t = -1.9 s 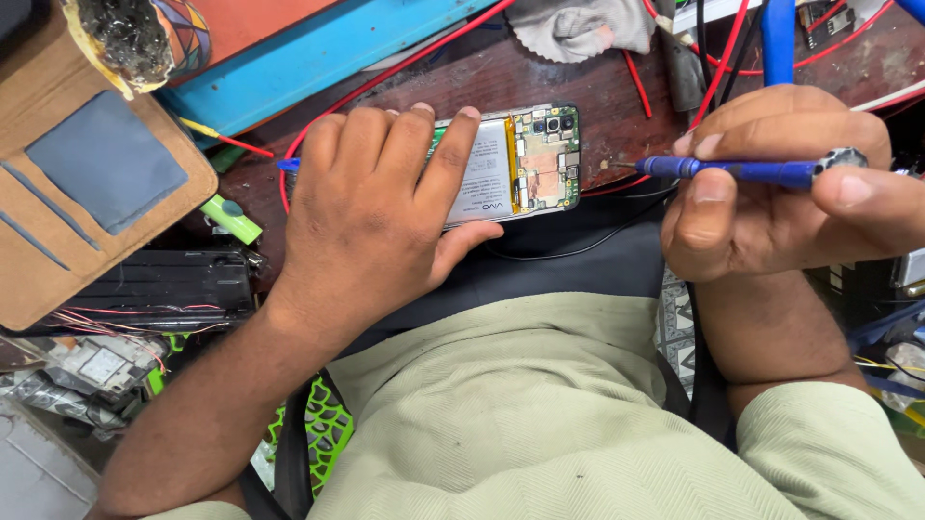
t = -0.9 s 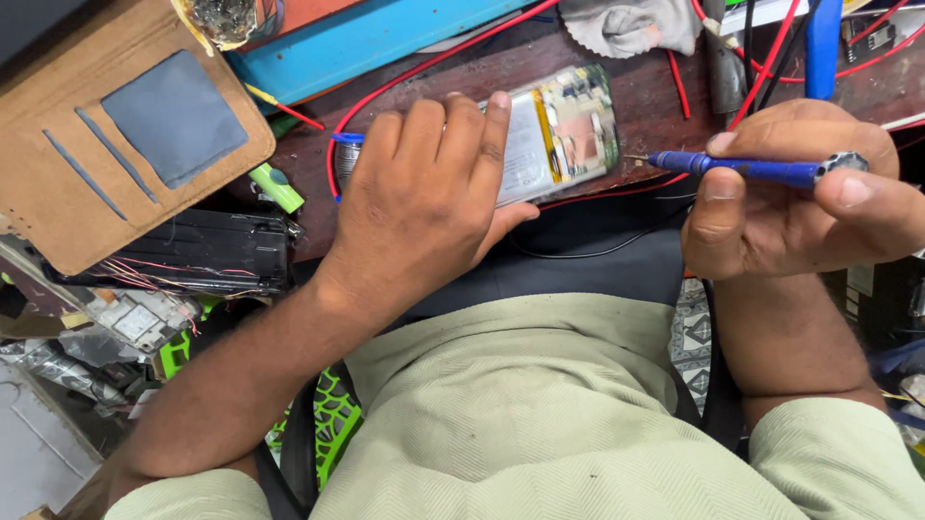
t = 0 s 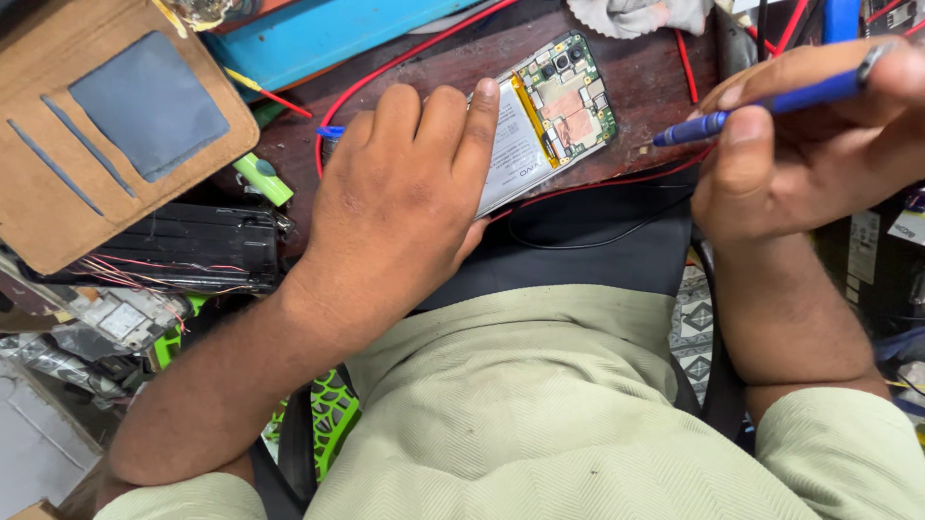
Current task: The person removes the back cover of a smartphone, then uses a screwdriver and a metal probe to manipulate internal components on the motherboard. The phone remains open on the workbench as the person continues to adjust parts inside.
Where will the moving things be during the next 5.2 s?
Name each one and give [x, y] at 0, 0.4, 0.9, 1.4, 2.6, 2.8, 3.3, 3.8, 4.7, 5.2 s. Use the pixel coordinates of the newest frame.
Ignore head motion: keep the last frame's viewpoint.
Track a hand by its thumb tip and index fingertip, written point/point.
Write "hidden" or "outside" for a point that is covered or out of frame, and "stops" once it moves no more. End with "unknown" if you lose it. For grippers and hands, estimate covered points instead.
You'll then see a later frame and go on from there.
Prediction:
open smartphone: [487, 147] [491, 144] [493, 143] [492, 143] [494, 145] [494, 146] [493, 145] [491, 147] [476, 135] [462, 125]
blue precision screwdriver: [766, 105] [728, 137] [718, 142] [721, 142] [727, 149] [723, 149] [720, 147] [790, 92] [659, 18] [646, 29]
left hand: [476, 217]/[487, 79] [467, 184]/[487, 76] [470, 173]/[484, 76] [468, 169]/[482, 77] [469, 168]/[486, 76] [470, 168]/[481, 81] [469, 167]/[486, 75] [469, 213]/[486, 81] [457, 215]/[475, 91] [469, 199]/[503, 117]
right hand: [730, 112]/[870, 74] [697, 135]/[812, 137] [690, 137]/[792, 147] [690, 136]/[796, 144] [686, 140]/[802, 145] [687, 138]/[801, 145] [686, 142]/[799, 147] [838, 94]/[819, 69] [616, 57]/outside [591, 154]/[591, 119]

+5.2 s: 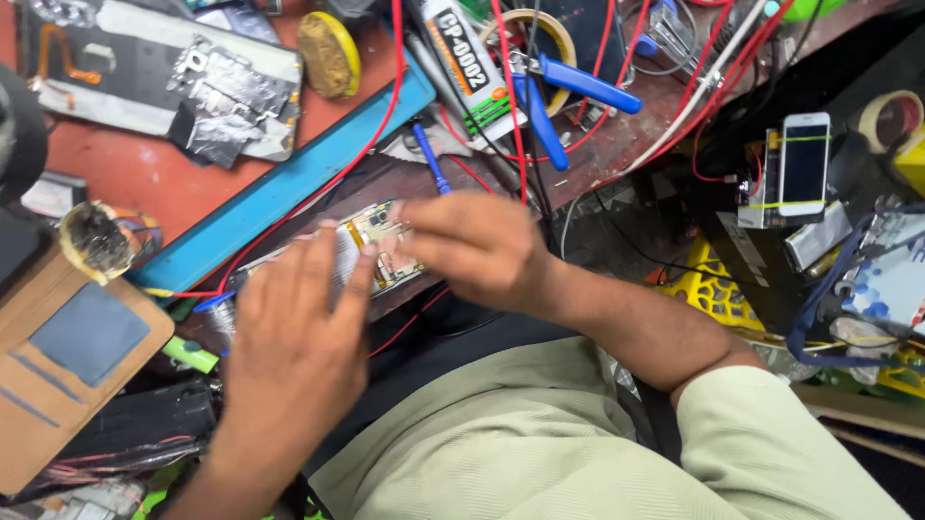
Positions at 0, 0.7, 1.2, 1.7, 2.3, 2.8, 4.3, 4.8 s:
open smartphone: [335, 266] [356, 254] [367, 234] [363, 241] [336, 261] stops
blue-handled wire cutters: [556, 90] [556, 90] [556, 90] [556, 90] [556, 90] [556, 90] [676, 7] [611, 13]
left hand: [362, 315]/[362, 252] [416, 273]/[407, 224] [429, 257]/[412, 206] [423, 262]/[411, 211] [405, 271]/[400, 219] [405, 274]/[400, 223] [394, 274]/[396, 223] [396, 274]/[391, 225]
right hand: [421, 259]/[398, 241] [419, 300]/[421, 295] [423, 306]/[431, 287] [438, 269]/[449, 277] [409, 305]/[415, 293] [412, 306]/[386, 314] [701, 45]/outside outside

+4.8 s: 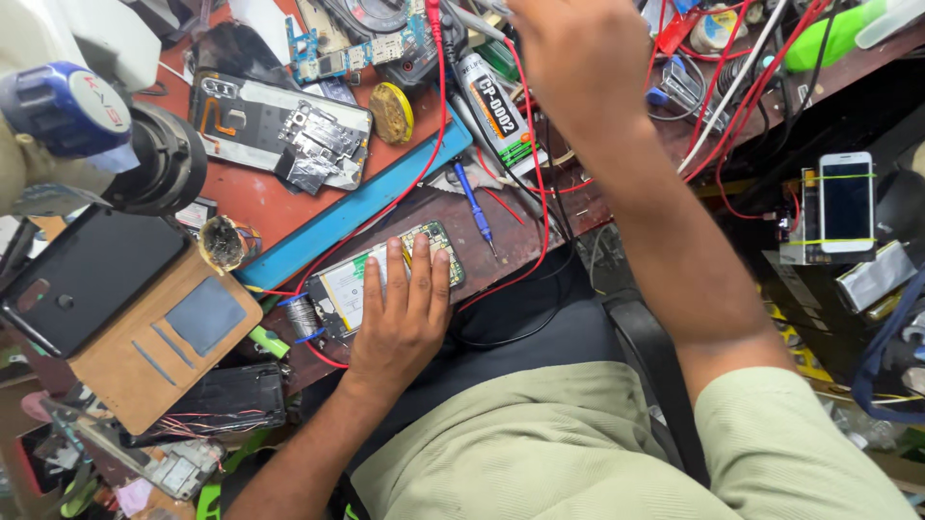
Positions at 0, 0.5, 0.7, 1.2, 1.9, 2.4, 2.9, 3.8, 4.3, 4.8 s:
blue-handled wire cutters: [615, 73] [541, 83] [541, 83] [541, 83] hidden hidden hidden hidden hidden hidden
grey metal-tipped probe with black cord: hidden hidden [814, 206] [823, 340] [581, 325] [522, 340] stops
left hand: [439, 291]/[437, 248] [466, 311]/[443, 250] [468, 312]/[445, 249] [472, 312]/[446, 249] [475, 307]/[448, 248] [461, 306]/[451, 265] [457, 303]/[452, 266] [458, 306]/[453, 265] [454, 301]/[452, 265] [463, 308]/[454, 266]

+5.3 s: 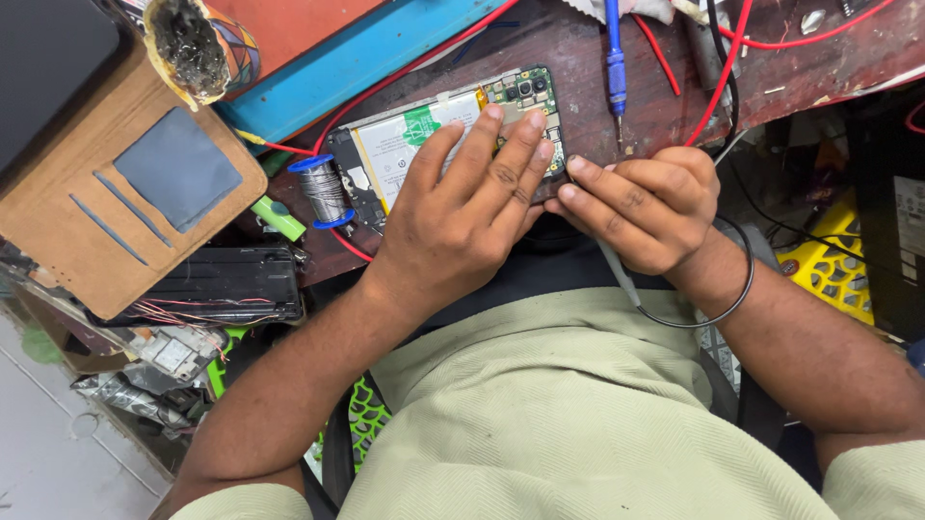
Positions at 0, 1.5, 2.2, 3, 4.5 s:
grey metal-tipped probe with black cord: [608, 253] [648, 234] [653, 234] [652, 234] [716, 153]
right hand: [562, 200]/[566, 185] [573, 185]/[602, 193] [562, 209]/[597, 202] [563, 212]/[597, 203] [619, 109]/[641, 81]

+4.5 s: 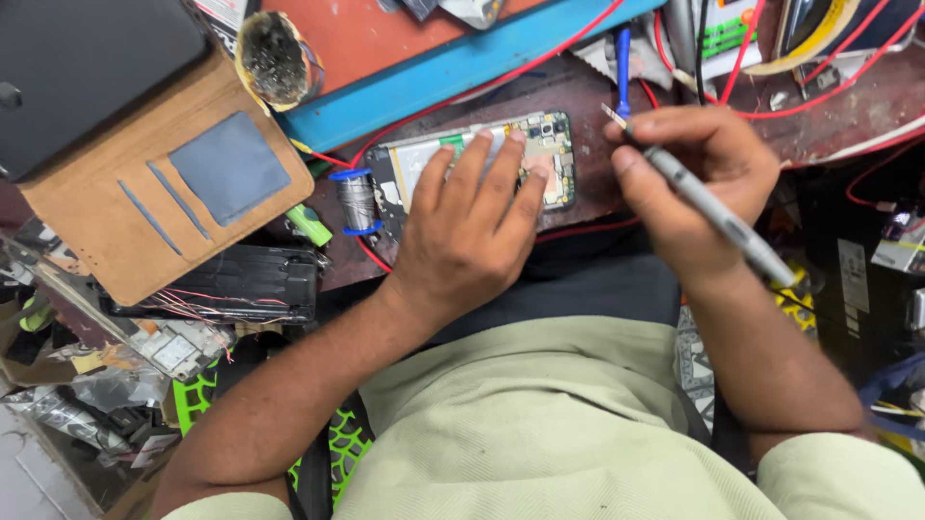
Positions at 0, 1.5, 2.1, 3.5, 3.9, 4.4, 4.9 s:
open smartphone: [470, 173] [468, 177] [477, 176] [492, 190] stops
grey metal-tipped probe with black cord: [704, 199] [668, 258] [684, 246] [700, 206] [650, 247] [645, 248] [627, 251]
left hand: [527, 204]/[537, 160] [545, 214]/[532, 168] [535, 209]/[537, 169] [558, 228]/[549, 185] stops
right hand: [623, 156]/[643, 135] [610, 211]/[607, 208] [628, 195]/[629, 185] [614, 151]/[660, 144] [590, 170]/[631, 190] [583, 171]/[618, 195] [577, 174]/[609, 205]

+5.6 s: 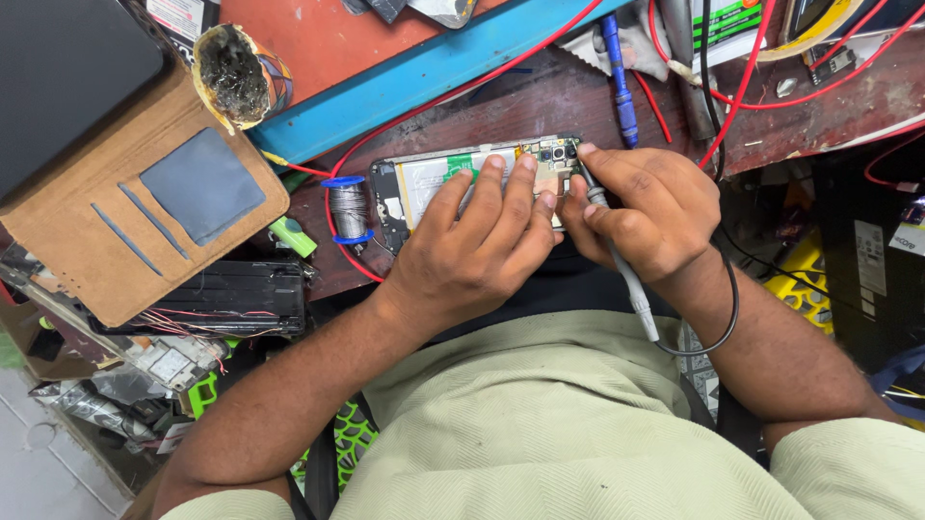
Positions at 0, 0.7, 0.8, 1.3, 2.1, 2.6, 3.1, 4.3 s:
open smartphone: [477, 192] [476, 193] [476, 192] [478, 192] [475, 190] [476, 189] [476, 192] [509, 153]
grey metal-tipped probe with black cord: [620, 253] [637, 251] [637, 251] [628, 251] [613, 255] [622, 254] [647, 231] [678, 176]
left hand: [549, 223]/[539, 188] [549, 225]/[535, 194] [550, 223]/[534, 195] [549, 225]/[535, 196] [548, 220]/[530, 197] [551, 224]/[534, 192] [508, 235]/[507, 206] [457, 233]/[453, 139]
right hand: [569, 170]/[605, 206] [569, 170]/[611, 199] [569, 168]/[611, 197] [566, 172]/[606, 196] [565, 171]/[594, 202] [569, 172]/[606, 200] [549, 223]/[607, 191] [609, 149]/[640, 133]

